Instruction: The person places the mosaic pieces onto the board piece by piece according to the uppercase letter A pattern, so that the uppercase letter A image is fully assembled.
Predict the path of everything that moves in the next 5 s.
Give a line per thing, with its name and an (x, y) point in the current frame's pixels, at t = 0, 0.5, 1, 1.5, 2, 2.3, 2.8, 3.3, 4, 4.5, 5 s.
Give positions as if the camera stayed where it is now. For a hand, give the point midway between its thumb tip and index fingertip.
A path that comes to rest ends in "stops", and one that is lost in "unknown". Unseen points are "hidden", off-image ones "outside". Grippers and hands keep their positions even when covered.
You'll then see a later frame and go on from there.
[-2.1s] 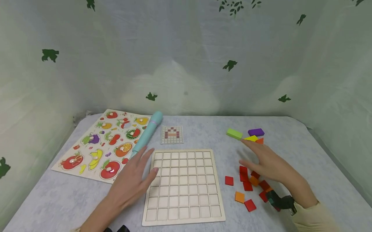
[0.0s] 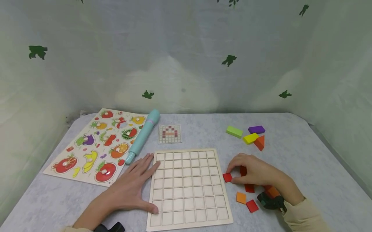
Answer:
red square tile: (227, 177) (228, 174) (215, 165) (202, 163) (190, 163) (187, 163) stops
right hand: (224, 178) (222, 175) (210, 167) (196, 163) (186, 164) (183, 165) (185, 162) (204, 161) (225, 169) (236, 185) (240, 198)

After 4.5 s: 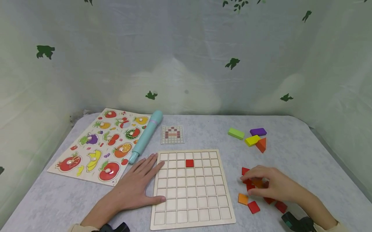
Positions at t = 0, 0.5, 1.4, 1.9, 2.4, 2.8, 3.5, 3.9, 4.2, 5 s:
red square tile: (254, 208) (252, 207) (249, 195) (240, 186) (221, 175) (204, 172) (188, 173) (182, 172) stops
right hand: (238, 187) (242, 199) (240, 196) (231, 188) (213, 178) (195, 174) (179, 174) (173, 173) (173, 174) (191, 173)

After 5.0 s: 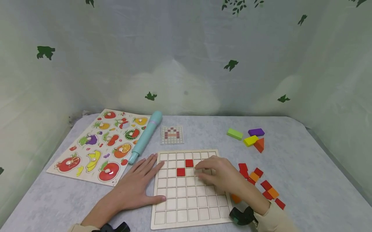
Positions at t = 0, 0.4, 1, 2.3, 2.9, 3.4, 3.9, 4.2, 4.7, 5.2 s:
red square tile: (280, 204) (280, 204) (280, 204) (278, 202) (261, 192) (248, 184) (238, 174) (228, 167) (211, 169) (201, 171)
red square tile: (251, 181) (251, 181) (251, 181) (251, 181) (245, 184) (233, 178) (229, 176) stops
red square tile: (267, 195) (267, 195) (267, 195) (267, 195) (252, 189) (240, 181) (238, 180) stops
red square tile: (259, 172) (259, 172) (259, 172) (259, 172) (258, 168) (257, 164) stops
red square tile: (266, 185) (266, 185) (266, 185) (266, 185) (259, 174) hidden hidden hidden (259, 172) (259, 172)
orange square tile: (254, 177) (254, 177) (254, 177) (254, 177) (251, 173) (244, 173) hidden hidden hidden (246, 172)
orange square tile: (273, 193) (273, 193) (273, 193) (273, 193) (256, 180) hidden hidden hidden hidden (251, 168)
right hand: (191, 173) (206, 173) (235, 180) (268, 203) (250, 194) (238, 185) (227, 177) (218, 170) (203, 171) (194, 172)

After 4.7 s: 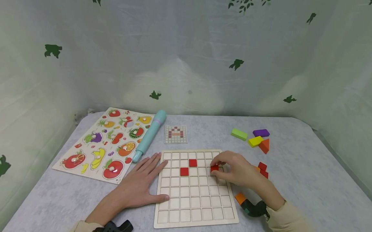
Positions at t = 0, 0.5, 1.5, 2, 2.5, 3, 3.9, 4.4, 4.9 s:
red square tile: (214, 169) (204, 171) stops
red square tile: (233, 177) (233, 177) (233, 177) (233, 177) (233, 176) (232, 173) (205, 173) (192, 176) (181, 178)
right hand: (207, 171) (198, 172) (210, 170) (225, 170) (227, 176) (227, 174) (200, 174) (186, 177) (177, 182)

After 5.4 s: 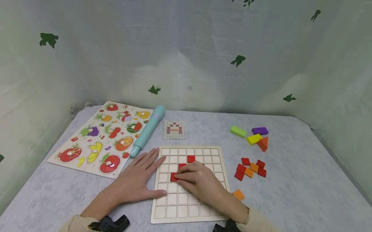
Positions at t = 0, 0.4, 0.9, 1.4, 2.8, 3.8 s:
right hand: (170, 180) (169, 180) (176, 177) (196, 169) (239, 161) (232, 163)

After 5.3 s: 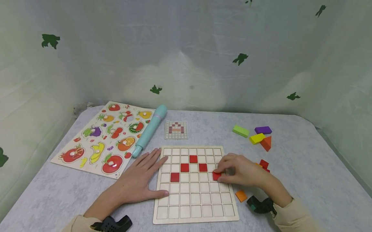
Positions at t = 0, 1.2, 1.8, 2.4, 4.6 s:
red square tile: (242, 176) (242, 176) (242, 176) (238, 172) (190, 187)
right hand: (210, 178) (211, 177) (233, 168) (232, 172) (182, 188)

